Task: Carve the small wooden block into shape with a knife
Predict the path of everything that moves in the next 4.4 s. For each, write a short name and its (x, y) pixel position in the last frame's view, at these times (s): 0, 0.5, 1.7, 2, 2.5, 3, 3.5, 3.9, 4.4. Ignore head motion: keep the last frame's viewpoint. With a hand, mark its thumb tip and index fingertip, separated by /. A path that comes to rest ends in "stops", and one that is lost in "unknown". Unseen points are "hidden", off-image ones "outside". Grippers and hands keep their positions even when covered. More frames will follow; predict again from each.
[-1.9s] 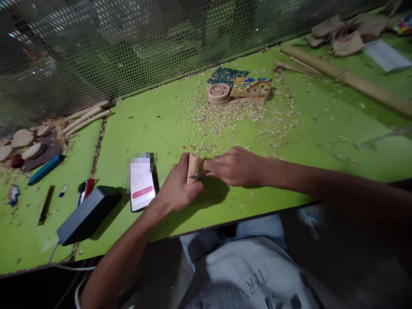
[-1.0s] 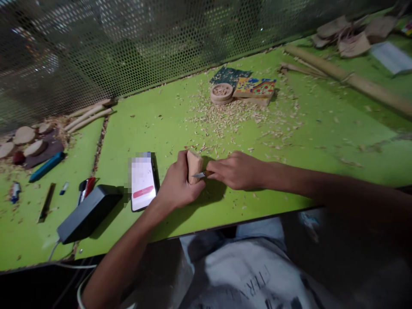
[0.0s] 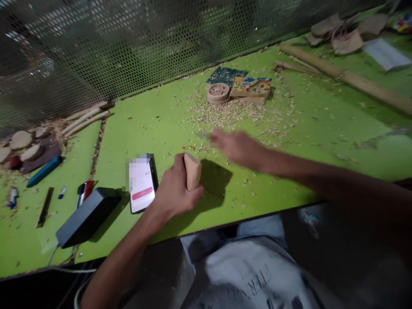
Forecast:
small wooden block: (192, 171) (192, 169) (193, 169) (189, 166) (186, 167) (185, 166) (194, 167) (197, 175) (198, 178)
small carving knife: (209, 136) (209, 149) (217, 161) (220, 159) (218, 160) (219, 163) (219, 162) (220, 167) (221, 167)
left hand: (199, 183)/(191, 164) (202, 181)/(200, 158) (178, 149)/(207, 156) (168, 145)/(204, 151) (163, 146)/(202, 154) (160, 145)/(202, 153) (176, 151)/(204, 157) (187, 168)/(210, 163) (186, 165)/(215, 169)
right hand: (217, 139)/(214, 141) (212, 155)/(212, 151) (210, 175)/(209, 163) (214, 165)/(216, 163) (216, 164)/(222, 167) (218, 165)/(226, 170) (214, 168)/(215, 164) (216, 169)/(212, 163) (216, 172)/(210, 166)

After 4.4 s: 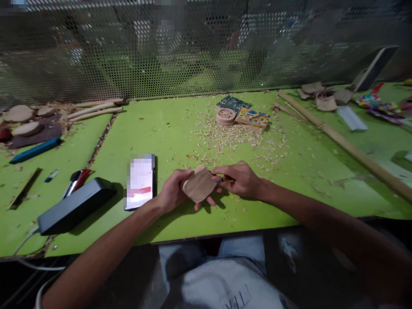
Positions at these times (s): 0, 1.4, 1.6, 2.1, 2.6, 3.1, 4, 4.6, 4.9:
small wooden block: (200, 185) (198, 177) (198, 176) (195, 177) (195, 177) (198, 178) (195, 177) (191, 166) (193, 166)
small carving knife: (222, 179) (199, 186) (199, 187) (200, 180) (206, 172) (200, 187) (223, 141) (202, 177) (200, 179)
left hand: (193, 171)/(217, 180) (208, 189)/(214, 177) (207, 190)/(213, 178) (203, 193)/(209, 185) (201, 191)/(207, 178) (204, 193)/(212, 180) (200, 194)/(209, 173) (197, 177)/(185, 153) (197, 178)/(186, 152)
right hand: (216, 182)/(213, 176) (204, 188)/(206, 185) (203, 189)/(206, 187) (205, 181)/(205, 178) (210, 176)/(209, 173) (204, 189)/(206, 185) (226, 145)/(225, 143) (207, 180)/(212, 177) (206, 181)/(209, 178)

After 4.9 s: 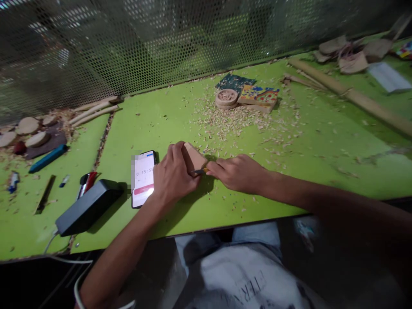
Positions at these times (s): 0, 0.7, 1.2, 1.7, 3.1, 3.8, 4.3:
small carving knife: (203, 172) (234, 116) (204, 169) (203, 177) (204, 172) (205, 165) (240, 118)
left hand: (200, 170)/(185, 144) (192, 168)/(179, 144) (196, 167)/(182, 146) (200, 174)/(191, 148) (196, 169)/(185, 149) (195, 169)/(186, 149) (191, 169)/(181, 150)
right hand: (209, 173)/(213, 170) (234, 126)/(235, 128) (206, 174)/(210, 167) (206, 179)/(210, 173) (206, 175)/(212, 171) (209, 167)/(211, 162) (235, 122)/(235, 124)

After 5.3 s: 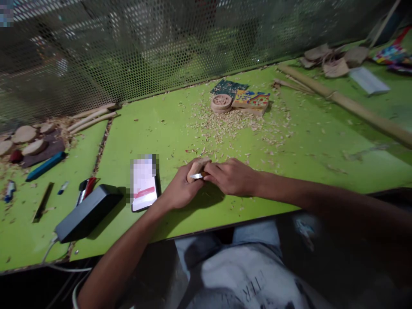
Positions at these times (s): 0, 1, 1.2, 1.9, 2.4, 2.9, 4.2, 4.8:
small carving knife: (202, 176) (225, 127) (207, 161) (201, 178) (228, 116) (202, 176) (244, 106) (201, 175)
left hand: (204, 180)/(213, 168) (199, 182)/(207, 165) (196, 177)/(201, 163) (201, 178)/(201, 160) (202, 184)/(205, 165) (201, 174)/(193, 155) (198, 177)/(193, 160) (199, 172)/(187, 153)
right hand: (205, 179)/(206, 172) (227, 129)/(226, 131) (209, 165)/(210, 162) (204, 178)/(209, 174) (229, 125)/(229, 126) (205, 177)/(209, 173) (241, 110)/(241, 113) (204, 176)/(210, 172)

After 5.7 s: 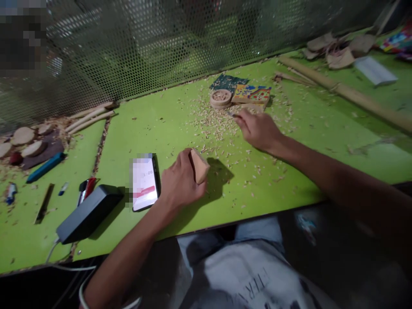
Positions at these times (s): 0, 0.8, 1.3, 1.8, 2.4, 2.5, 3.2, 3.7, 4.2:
small wooden block: (200, 166) (194, 163) (191, 162) (188, 163) (194, 173) (196, 173) (196, 168) (197, 171) (195, 167)
small carving knife: (235, 116) (202, 175) (204, 166) (215, 135) (208, 162) (207, 157) (201, 172) (202, 175) (211, 149)
left hand: (202, 176)/(192, 153) (199, 172)/(191, 151) (194, 170)/(189, 152) (192, 174)/(193, 158) (206, 186)/(209, 178) (206, 186)/(207, 180) (208, 179)/(214, 163) (203, 183)/(208, 173) (201, 179)/(201, 156)
right hand: (235, 117)/(236, 115) (206, 177)/(211, 172) (208, 169)/(209, 163) (220, 138)/(221, 137) (209, 165)/(209, 161) (211, 162)/(210, 158) (205, 174)/(205, 166) (206, 177)/(207, 169) (214, 154)/(215, 151)

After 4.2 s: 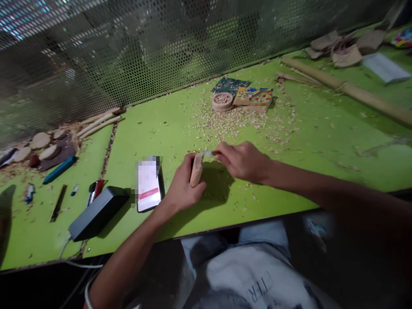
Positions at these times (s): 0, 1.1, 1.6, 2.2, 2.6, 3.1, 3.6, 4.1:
small wooden block: (196, 170) (189, 158) (192, 161) (200, 169) (198, 168) (200, 174) (198, 169) (198, 166)
small carving knife: (212, 153) (204, 160) (208, 165) (204, 175) (204, 174) (206, 165) (205, 172) (205, 174)
left hand: (203, 182)/(202, 159) (194, 169)/(181, 146) (195, 172)/(186, 148) (206, 182)/(212, 165) (206, 181)/(212, 167) (208, 185)/(211, 172) (205, 181)/(209, 165) (205, 179)/(201, 158)
right hand: (215, 158)/(216, 155) (208, 165)/(210, 160) (210, 167)/(213, 163) (208, 176)/(209, 171) (207, 175)/(209, 170) (208, 168)/(210, 163) (207, 175)/(208, 168) (208, 176)/(209, 169)

